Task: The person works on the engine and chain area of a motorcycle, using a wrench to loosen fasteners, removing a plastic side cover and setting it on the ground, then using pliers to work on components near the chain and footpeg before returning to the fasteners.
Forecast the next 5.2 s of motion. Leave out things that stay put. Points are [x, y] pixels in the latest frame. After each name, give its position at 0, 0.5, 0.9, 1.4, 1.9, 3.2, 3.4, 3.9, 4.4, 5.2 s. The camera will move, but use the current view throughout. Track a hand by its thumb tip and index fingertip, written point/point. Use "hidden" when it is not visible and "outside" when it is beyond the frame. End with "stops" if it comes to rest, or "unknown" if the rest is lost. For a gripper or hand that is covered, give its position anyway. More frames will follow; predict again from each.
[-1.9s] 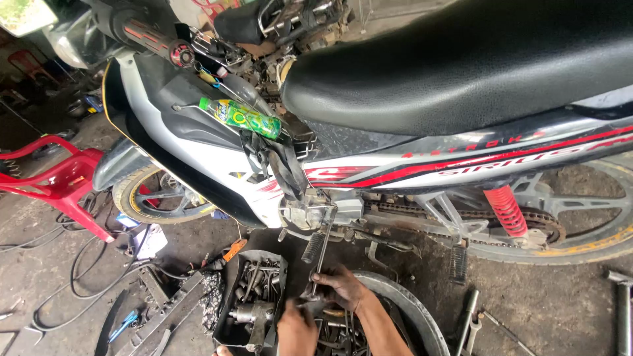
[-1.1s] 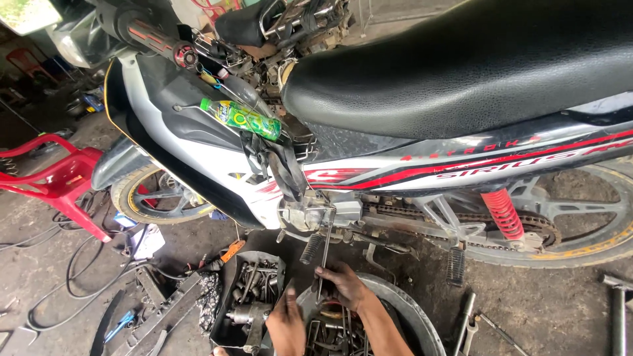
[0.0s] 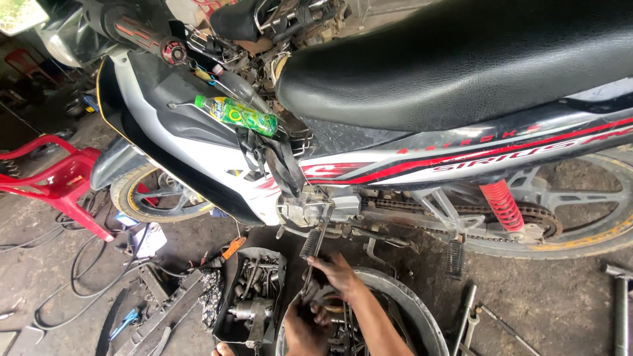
metal T-handle socket wrench: [315, 255] [318, 258] [320, 261] [312, 260] [303, 255] [309, 291] [304, 296] [312, 298] [326, 279] [321, 264]
left hand: [300, 334]/[300, 320] [290, 295]/[290, 281] [292, 244]/[293, 235] [329, 221]/[318, 218] [323, 204]/[315, 208] [322, 267]/[321, 256] [325, 251]/[320, 254] [328, 259]/[324, 260] [273, 236]/[281, 217] [268, 239]/[264, 228]
right hand: [309, 258]/[316, 255] [312, 268]/[308, 267] [314, 266]/[308, 264] [310, 263]/[317, 261] [295, 267]/[303, 261] [294, 308]/[300, 302] [296, 287]/[297, 289] [305, 313]/[316, 303] [319, 299]/[320, 292] [314, 281]/[310, 280]

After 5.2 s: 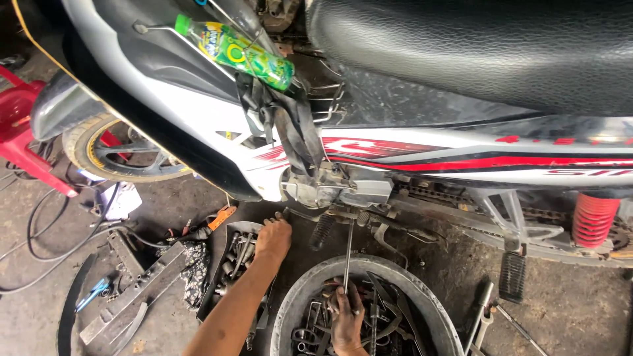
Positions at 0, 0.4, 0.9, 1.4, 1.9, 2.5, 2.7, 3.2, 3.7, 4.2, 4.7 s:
left hand: [281, 229]/[276, 214] [279, 231]/[275, 212] [288, 239]/[281, 235] [357, 306]/[344, 277] [284, 234]/[278, 206] [291, 216]/[293, 217] stops
right hand: [340, 287]/[334, 283] [338, 285]/[332, 281] [332, 284]/[326, 284] [330, 304]/[331, 304] [336, 313]/[358, 278] [337, 293]/[335, 291] [337, 277]/[328, 282] [340, 285]/[350, 266] [335, 289]/[333, 286] [333, 311]/[352, 278] [340, 290]/[331, 290]

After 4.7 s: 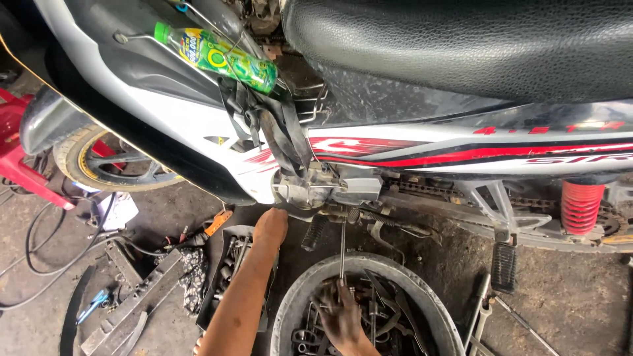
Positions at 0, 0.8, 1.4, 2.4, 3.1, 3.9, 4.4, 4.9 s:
right hand: [336, 290]/[327, 291] [337, 285]/[324, 290] [335, 297]/[328, 290] [323, 279]/[313, 285] [324, 277]/[329, 278] [340, 266]/[331, 286] [340, 287]/[332, 285] [310, 306]/[324, 291]

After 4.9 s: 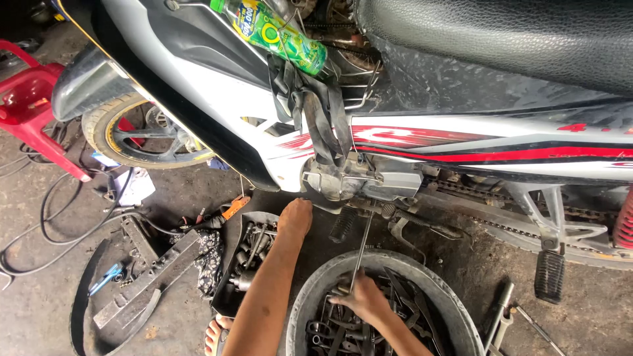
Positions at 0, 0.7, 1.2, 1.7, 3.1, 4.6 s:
right hand: [328, 299]/[342, 286] [349, 285]/[348, 286] [342, 303]/[345, 294] [339, 302]/[350, 285] [344, 287]/[343, 284] [354, 274]/[339, 275]

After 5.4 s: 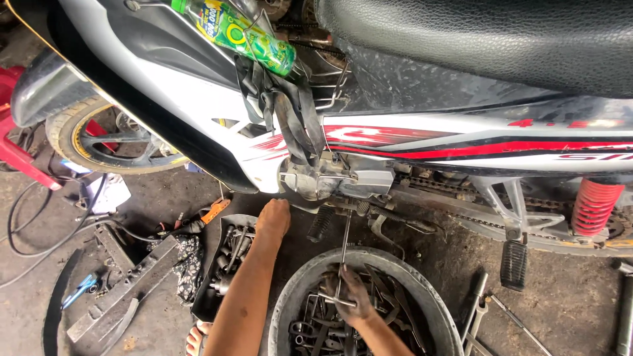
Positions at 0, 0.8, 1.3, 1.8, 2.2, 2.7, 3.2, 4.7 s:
right hand: [339, 271]/[327, 271] [342, 278]/[332, 278] [337, 268]/[334, 281] [341, 270]/[340, 269] [336, 271]/[340, 266] [345, 257]/[330, 260] [344, 265]/[337, 264] [338, 265]/[338, 265]

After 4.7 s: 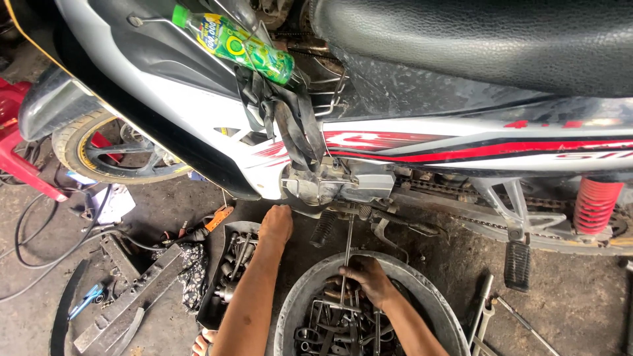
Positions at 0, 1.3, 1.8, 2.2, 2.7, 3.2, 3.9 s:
metal T-handle socket wrench: [346, 263] [349, 263] [346, 292] [338, 307] stops
right hand: [342, 268]/[342, 268] [342, 261]/[347, 250] [334, 295]/[344, 287] [363, 223]/[356, 227] [358, 206]/[355, 207] [393, 253]/[403, 251] [385, 186]/[400, 174]

